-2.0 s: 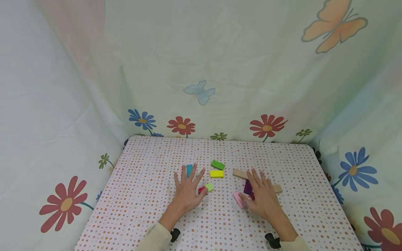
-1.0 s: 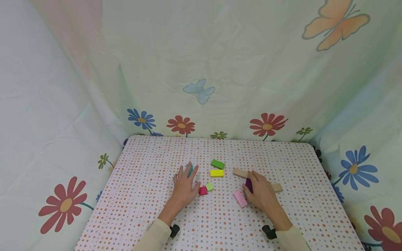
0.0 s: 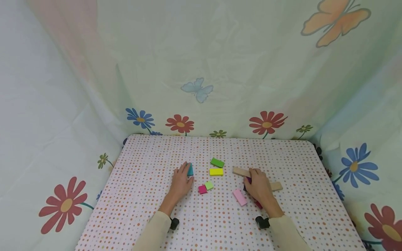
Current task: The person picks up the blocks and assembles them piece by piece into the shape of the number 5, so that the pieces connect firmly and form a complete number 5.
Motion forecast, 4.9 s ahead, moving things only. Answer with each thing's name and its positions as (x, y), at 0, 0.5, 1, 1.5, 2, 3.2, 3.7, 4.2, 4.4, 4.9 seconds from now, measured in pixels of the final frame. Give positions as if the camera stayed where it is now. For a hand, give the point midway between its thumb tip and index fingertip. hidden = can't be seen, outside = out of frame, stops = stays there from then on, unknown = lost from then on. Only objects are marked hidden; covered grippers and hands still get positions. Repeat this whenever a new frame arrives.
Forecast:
teal rectangular block: (190, 170) (190, 170) (190, 169) (190, 170) (191, 169) (213, 199) (211, 204) (213, 204) (215, 200) (216, 192)
long plain wooden block: (242, 172) (242, 172) (242, 172) (242, 172) (245, 170) (230, 196) (225, 205) (227, 200) (229, 196) (228, 189)
left hand: (201, 169) (201, 169) (199, 169) (200, 169) (201, 169) (223, 199) (221, 204) (223, 205) (225, 202) (225, 194)
right hand: (258, 173) (257, 173) (255, 173) (256, 174) (256, 171) (242, 198) (236, 208) (239, 202) (241, 199) (241, 192)

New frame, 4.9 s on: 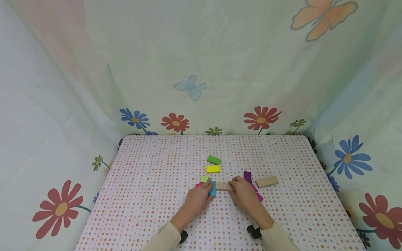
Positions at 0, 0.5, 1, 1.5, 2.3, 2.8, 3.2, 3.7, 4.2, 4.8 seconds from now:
long plain wooden block: (267, 182) (267, 182) (267, 182) (267, 182) (267, 182) (268, 182) (268, 182) (269, 181) (270, 181) (253, 187)
yellow rectangular block: (213, 169) (213, 169) (213, 169) (213, 169) (213, 169) (213, 169) (213, 169) (213, 169) (209, 168) (206, 178)
left hand: (222, 191) (223, 186) (222, 185) (222, 183) (210, 178) (210, 174) (216, 169) (217, 169) (214, 167) (210, 180)
right hand: (238, 188) (237, 183) (238, 181) (237, 180) (276, 175) (283, 180) (283, 181) (285, 184) (286, 187) (270, 193)

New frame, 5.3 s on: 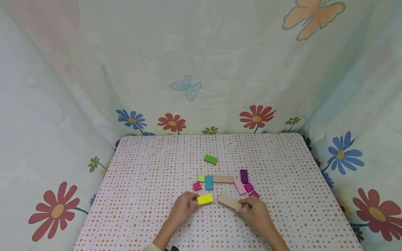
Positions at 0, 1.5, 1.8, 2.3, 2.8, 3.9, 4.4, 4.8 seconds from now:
long plain wooden block: (230, 202) (229, 203) (227, 202) (225, 199) (224, 198) (222, 198) (225, 197) (225, 197)
left hand: (209, 201) (217, 203) (216, 201) (216, 201) (217, 201) (217, 201) (218, 196) (223, 201)
right hand: (246, 207) (248, 205) (245, 204) (243, 201) (237, 198) (231, 199) (247, 186) (250, 186)

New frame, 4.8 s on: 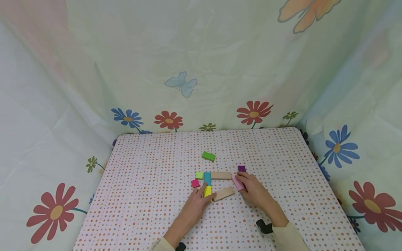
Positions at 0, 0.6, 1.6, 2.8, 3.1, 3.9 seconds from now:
light pink rectangular block: (238, 182) (238, 182) (241, 200) stops
right hand: (248, 182) (247, 181) (250, 201) (247, 202) (248, 202) (251, 198)

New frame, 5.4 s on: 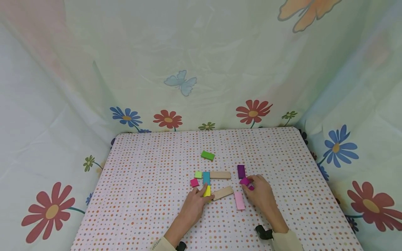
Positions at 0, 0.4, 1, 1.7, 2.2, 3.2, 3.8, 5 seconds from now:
magenta cube: (245, 182) (240, 177) (235, 175) stops
magenta cube: (251, 188) hidden hidden hidden hidden (252, 190) (252, 190) (239, 187)
right hand: (254, 182) (249, 177) (244, 174) (243, 175) (242, 175) (259, 188) (260, 191) (248, 185)

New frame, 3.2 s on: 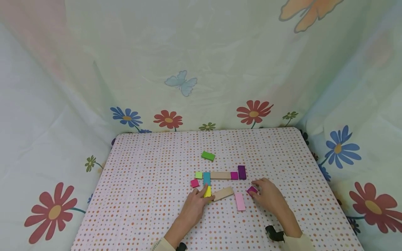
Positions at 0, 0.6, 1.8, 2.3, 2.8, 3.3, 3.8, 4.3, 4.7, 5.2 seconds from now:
dark purple rectangular block: (242, 172) (242, 172) (242, 172) (242, 172) (242, 172) (242, 172) (242, 172) (243, 172) (245, 172) (245, 187)
magenta cube: (252, 190) (253, 190) (240, 187) stops
right hand: (260, 189) (261, 192) (249, 186) (246, 186) (248, 182) (251, 172) (250, 172) (250, 172) (253, 172) (252, 189)

